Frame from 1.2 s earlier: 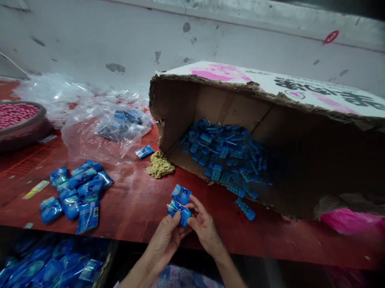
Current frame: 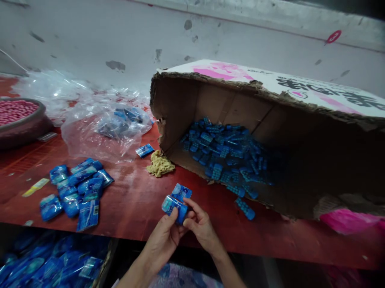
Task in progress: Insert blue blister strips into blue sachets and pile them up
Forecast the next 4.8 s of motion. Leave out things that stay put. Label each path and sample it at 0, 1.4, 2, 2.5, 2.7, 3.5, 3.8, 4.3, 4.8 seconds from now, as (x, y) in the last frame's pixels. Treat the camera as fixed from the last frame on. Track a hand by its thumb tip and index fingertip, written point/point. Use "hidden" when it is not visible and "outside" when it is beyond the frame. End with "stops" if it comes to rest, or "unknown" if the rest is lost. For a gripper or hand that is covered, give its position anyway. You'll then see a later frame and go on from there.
blue sachet: (174, 208) (107, 196) stops
blue sachet: (182, 192) (180, 194) (173, 198) (173, 200) (173, 199) (182, 204) (181, 206) (177, 206) (177, 209)
blue blister strip: (245, 209) (245, 209) (245, 209) (245, 209) (245, 209) (244, 204) (219, 204) (196, 210) (197, 213)
left hand: (178, 208)/(185, 206) (172, 205)/(172, 203) (177, 200)/(178, 199) (177, 197)/(177, 200) (178, 198)/(177, 201) (179, 205)/(178, 209) (175, 205)/(175, 208) (172, 204)/(173, 207) (175, 206)/(177, 209)
right hand: (183, 220)/(184, 199) (188, 192)/(187, 192) (184, 202)/(181, 200) (179, 199)/(176, 202) (181, 199)/(177, 203) (240, 203)/(245, 199) (220, 207)/(221, 200) (198, 210)/(196, 204) (195, 211)/(193, 206)

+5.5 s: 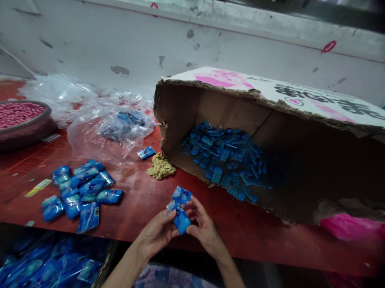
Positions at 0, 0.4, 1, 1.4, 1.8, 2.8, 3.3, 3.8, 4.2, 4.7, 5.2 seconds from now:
blue sachet: (178, 214) (181, 214) (126, 195) (118, 193) stops
blue sachet: (182, 194) (182, 194) (181, 194) (181, 195) (181, 196) (179, 205) (183, 206) (180, 204) (179, 205) (175, 208) (176, 205)
blue blister strip: hidden hidden (217, 174) (217, 174) (217, 174) (217, 174) (217, 174) (215, 177) (196, 201) (196, 205) (189, 215)
left hand: (177, 210)/(183, 205) (180, 213)/(186, 208) (119, 197)/(135, 189) (128, 196)/(141, 189) (152, 201)/(156, 198) (180, 199)/(180, 205) (181, 203)/(180, 210) (175, 204)/(175, 209) (177, 204)/(178, 208) (173, 205)/(175, 207) (175, 203)/(177, 204)
right hand: (187, 227)/(192, 198) (190, 227)/(189, 197) (186, 206)/(184, 197) (189, 196)/(187, 196) (189, 194)/(188, 196) (185, 201)/(183, 208) (195, 192)/(193, 200) (211, 179)/(217, 169) (199, 205)/(201, 190) (198, 212)/(203, 194) (188, 222)/(190, 210)

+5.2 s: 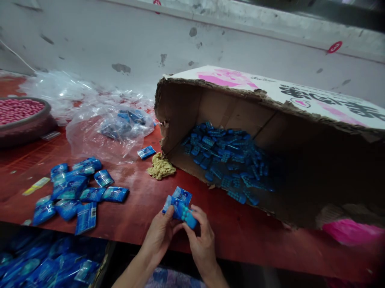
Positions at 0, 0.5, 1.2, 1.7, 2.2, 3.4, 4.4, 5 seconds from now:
blue sachet: (176, 207) (175, 210) (179, 217) (179, 216) (177, 216) (109, 204) stops
blue blister strip: (189, 218) (182, 225) (184, 228) hidden hidden hidden hidden hidden
blue sachet: (183, 195) (183, 195) (183, 195) (183, 195) (183, 195) (181, 195) (180, 193) (177, 203)
left hand: (175, 205)/(177, 206) (176, 209)/(181, 205) (181, 218)/(187, 215) (183, 214)/(188, 213) (182, 217)/(186, 212) (169, 205)/(170, 203) (174, 204)/(170, 200) (179, 200)/(179, 204)
right hand: (187, 225)/(190, 213) (190, 225)/(195, 200) (193, 227)/(193, 200) (193, 220)/(193, 202) (189, 224)/(191, 199) (189, 197)/(187, 197) (187, 196)/(184, 195) (184, 199)/(179, 203)

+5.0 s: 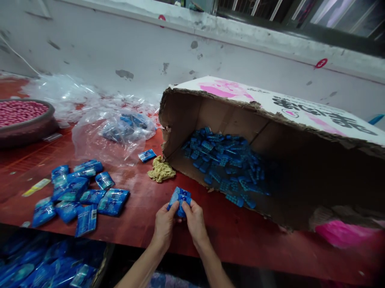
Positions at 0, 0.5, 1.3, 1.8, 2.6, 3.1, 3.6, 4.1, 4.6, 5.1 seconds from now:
blue blister strip: (235, 200) (235, 200) (235, 200) (235, 200) (227, 199) (197, 218) (196, 219) (195, 221) (193, 221) (189, 223)
left hand: (179, 202)/(179, 206) (177, 205)/(173, 210) (182, 207)/(181, 208) (186, 210)/(183, 211) (177, 209)/(175, 215) (177, 207)/(175, 213) (176, 207)/(174, 216) (175, 207)/(174, 216) (172, 206)/(172, 215) (173, 205)/(174, 213)
right hand: (184, 202)/(179, 206) (189, 195)/(185, 206) (186, 203)/(184, 209) (189, 208)/(188, 215) (228, 204)/(229, 196) (197, 224)/(193, 214) (196, 224)/(192, 214) (194, 225)/(190, 214) (194, 226)/(191, 215) (190, 228)/(188, 214)

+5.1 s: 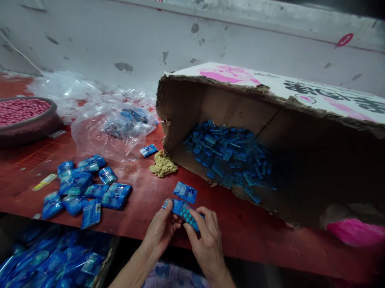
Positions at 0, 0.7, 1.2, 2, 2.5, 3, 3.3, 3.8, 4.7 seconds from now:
blue sachet: (176, 206) (178, 205) (180, 210) (182, 212) (125, 180) stops
blue blister strip: (190, 218) (191, 217) (183, 223) hidden hidden hidden hidden hidden hidden
blue sachet: (185, 192) (185, 192) (185, 192) (185, 192) (184, 191) (184, 192) (183, 190) (179, 197) (182, 203)
left hand: (174, 200)/(176, 208) (181, 204)/(182, 205) (181, 211)/(188, 206) (188, 215)/(194, 213) (115, 195)/(133, 188) (173, 203)/(174, 201) (175, 204)/(175, 201) (181, 200)/(180, 201) (184, 199)/(184, 205)
right hand: (191, 223)/(189, 209) (187, 221)/(185, 209) (189, 228)/(191, 198) (192, 219)/(191, 201) (193, 196)/(192, 193) (194, 193)/(192, 194) (193, 193)/(191, 195) (186, 202)/(187, 193) (188, 199)/(187, 207)

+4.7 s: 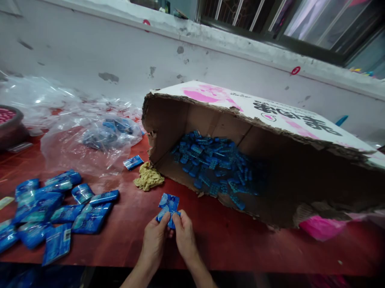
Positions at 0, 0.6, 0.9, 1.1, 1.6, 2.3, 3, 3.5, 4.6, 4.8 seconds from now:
blue sachet: (168, 218) (169, 221) (167, 221) (166, 219) (162, 220) (161, 218) (161, 220) (166, 222) (134, 214) (94, 208)
blue blister strip: (214, 190) (212, 185) (210, 190) (199, 202) (183, 217) (179, 225) (173, 232) (176, 230) hidden hidden
left hand: (171, 213)/(171, 220) (168, 217)/(166, 225) (164, 217)/(163, 223) (164, 216)/(163, 223) (160, 218)/(162, 224) (160, 218)/(161, 219) (164, 219)/(170, 216) (169, 221)/(172, 225) (127, 213)/(141, 209) (89, 215)/(116, 204)
right hand: (175, 213)/(174, 222) (211, 187)/(215, 178) (206, 192)/(209, 184) (203, 193)/(203, 192) (188, 210)/(190, 206) (183, 222)/(187, 223) (175, 234)/(178, 224) (176, 230)/(176, 226) (170, 230)/(171, 211) (175, 210)/(173, 201)

